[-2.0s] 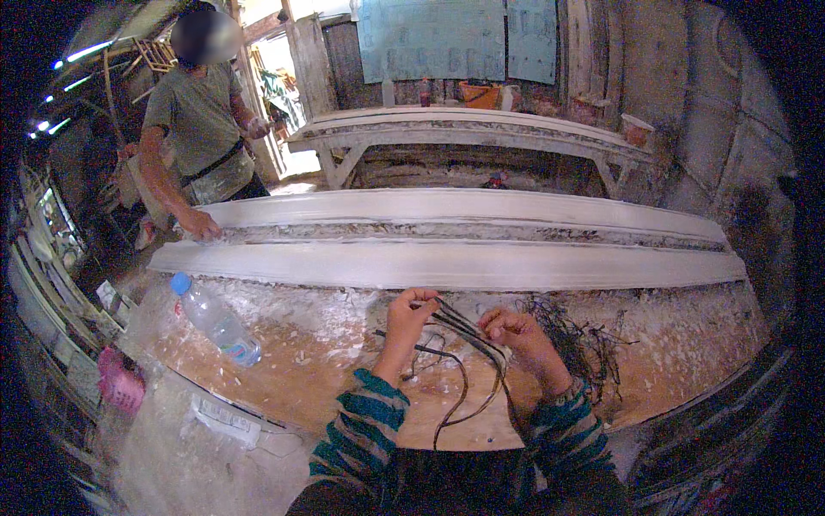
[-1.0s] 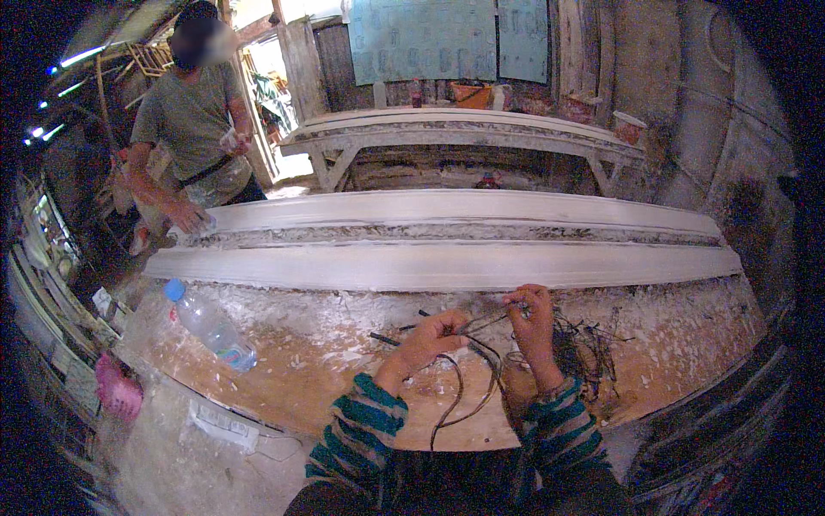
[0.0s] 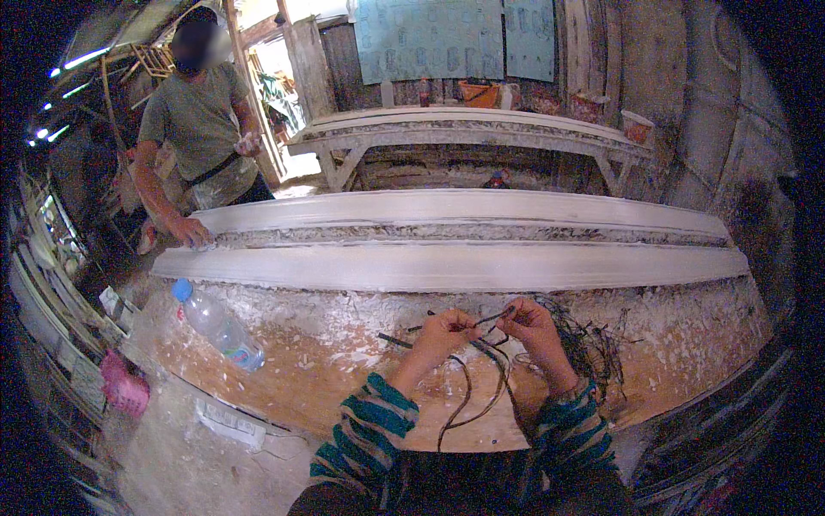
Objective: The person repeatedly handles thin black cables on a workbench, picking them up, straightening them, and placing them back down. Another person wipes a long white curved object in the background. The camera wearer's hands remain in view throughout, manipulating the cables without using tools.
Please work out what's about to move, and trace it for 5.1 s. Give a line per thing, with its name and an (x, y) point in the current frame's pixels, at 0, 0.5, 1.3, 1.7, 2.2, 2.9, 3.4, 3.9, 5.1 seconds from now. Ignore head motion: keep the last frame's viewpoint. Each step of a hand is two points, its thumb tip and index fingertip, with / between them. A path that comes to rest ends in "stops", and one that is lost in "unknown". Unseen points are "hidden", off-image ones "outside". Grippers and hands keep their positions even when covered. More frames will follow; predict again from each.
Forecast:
thin dark wire strand: (490, 319) (495, 319) (481, 320) (503, 325) (451, 321) (507, 325) (466, 312) (480, 319) (465, 328)
left hand: (478, 334)/(472, 331) (474, 334)/(466, 335) (465, 330)/(459, 328) (489, 354)/(477, 351) (437, 301)/(434, 302) (493, 359)/(488, 356) (442, 305)/(437, 306) (465, 325)/(458, 322) (449, 315)/(450, 313)
right hand: (498, 326)/(507, 322) (519, 307)/(520, 299) (489, 341)/(491, 339) (516, 306)/(516, 297) (472, 367)/(464, 354) (522, 306)/(524, 298) (493, 330)/(494, 324) (495, 335)/(503, 334) (485, 357)/(484, 352)

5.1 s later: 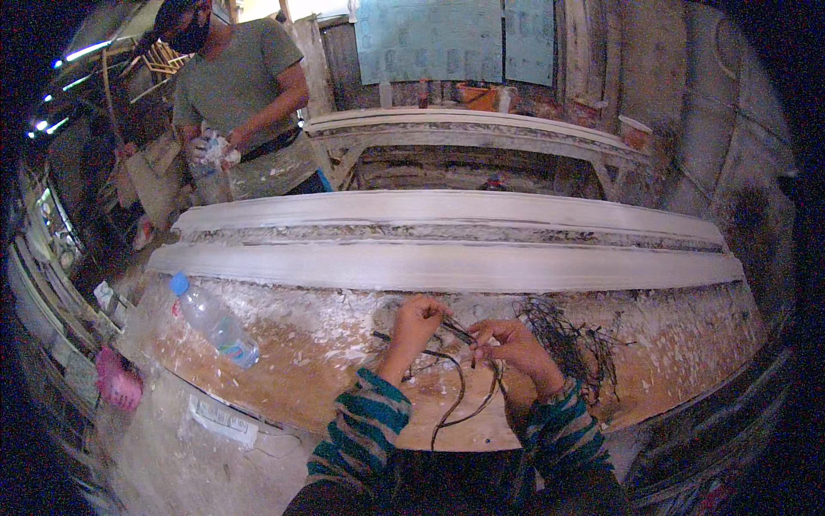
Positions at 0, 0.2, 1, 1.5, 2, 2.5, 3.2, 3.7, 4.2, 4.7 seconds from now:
thin dark wire strand: (459, 328) (479, 325) (504, 328) (462, 314) (459, 327) (504, 328) (467, 310) (445, 316) (605, 251) hidden
left hand: (444, 315)/(444, 312) (468, 336)/(464, 334) (498, 367)/(493, 366) (436, 303)/(432, 304) (443, 308)/(440, 306) (490, 355)/(491, 355) (438, 308)/(437, 307) (422, 296)/(418, 295) (470, 344)/(482, 332) (489, 362)/(491, 357)
right hand: (479, 356)/(478, 351) (490, 331)/(496, 329) (511, 300)/(512, 296) (488, 330)/(489, 326) (475, 357)/(478, 353) (515, 307)/(520, 309) (498, 318)/(506, 314) (472, 345)/(480, 342) (603, 291)/(595, 273) (580, 294)/(573, 268)

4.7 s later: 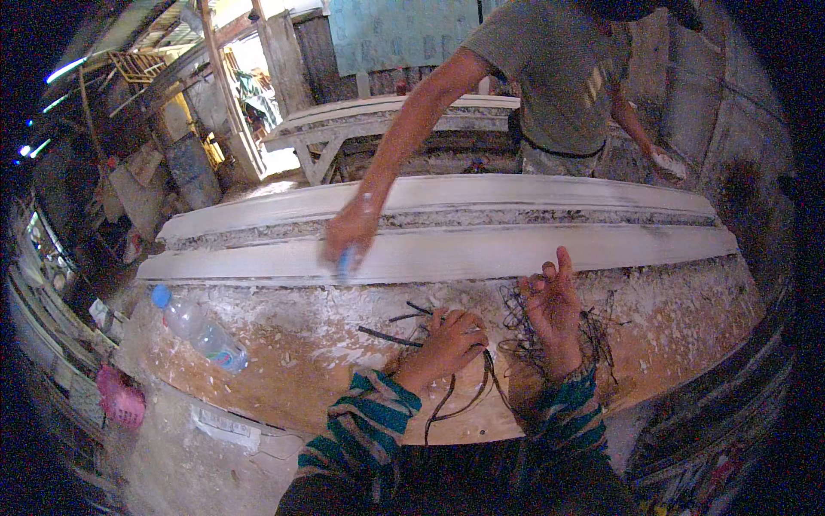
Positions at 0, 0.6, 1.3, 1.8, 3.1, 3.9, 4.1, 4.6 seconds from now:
flat black cable strip: (486, 374) (473, 358) (450, 296) (450, 281) (474, 280) (440, 256) (454, 252) (439, 261)
left hand: (480, 351)/(482, 346) (456, 321)/(458, 314) (426, 299)/(431, 288) (395, 281)/(399, 267) (404, 294)/(403, 288) (457, 312)/(457, 311) stops
right hand: (569, 277)/(560, 249) (467, 333)/(476, 315) (482, 311)/(478, 301) (523, 282)/(516, 290) (581, 272)/(575, 255) (468, 316)/(467, 317) stops

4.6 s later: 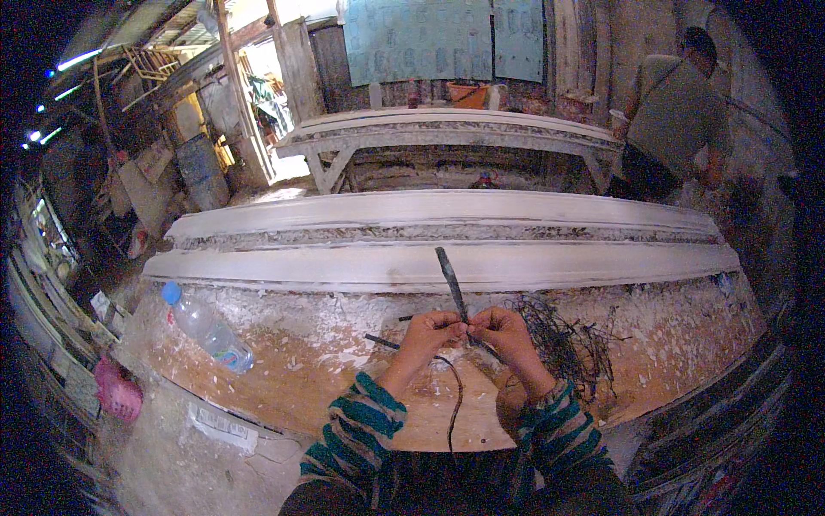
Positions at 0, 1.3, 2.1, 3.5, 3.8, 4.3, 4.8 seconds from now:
flat black cable strip: (449, 272) (450, 266) (436, 266) (466, 292) (460, 267) (475, 269) (460, 264)

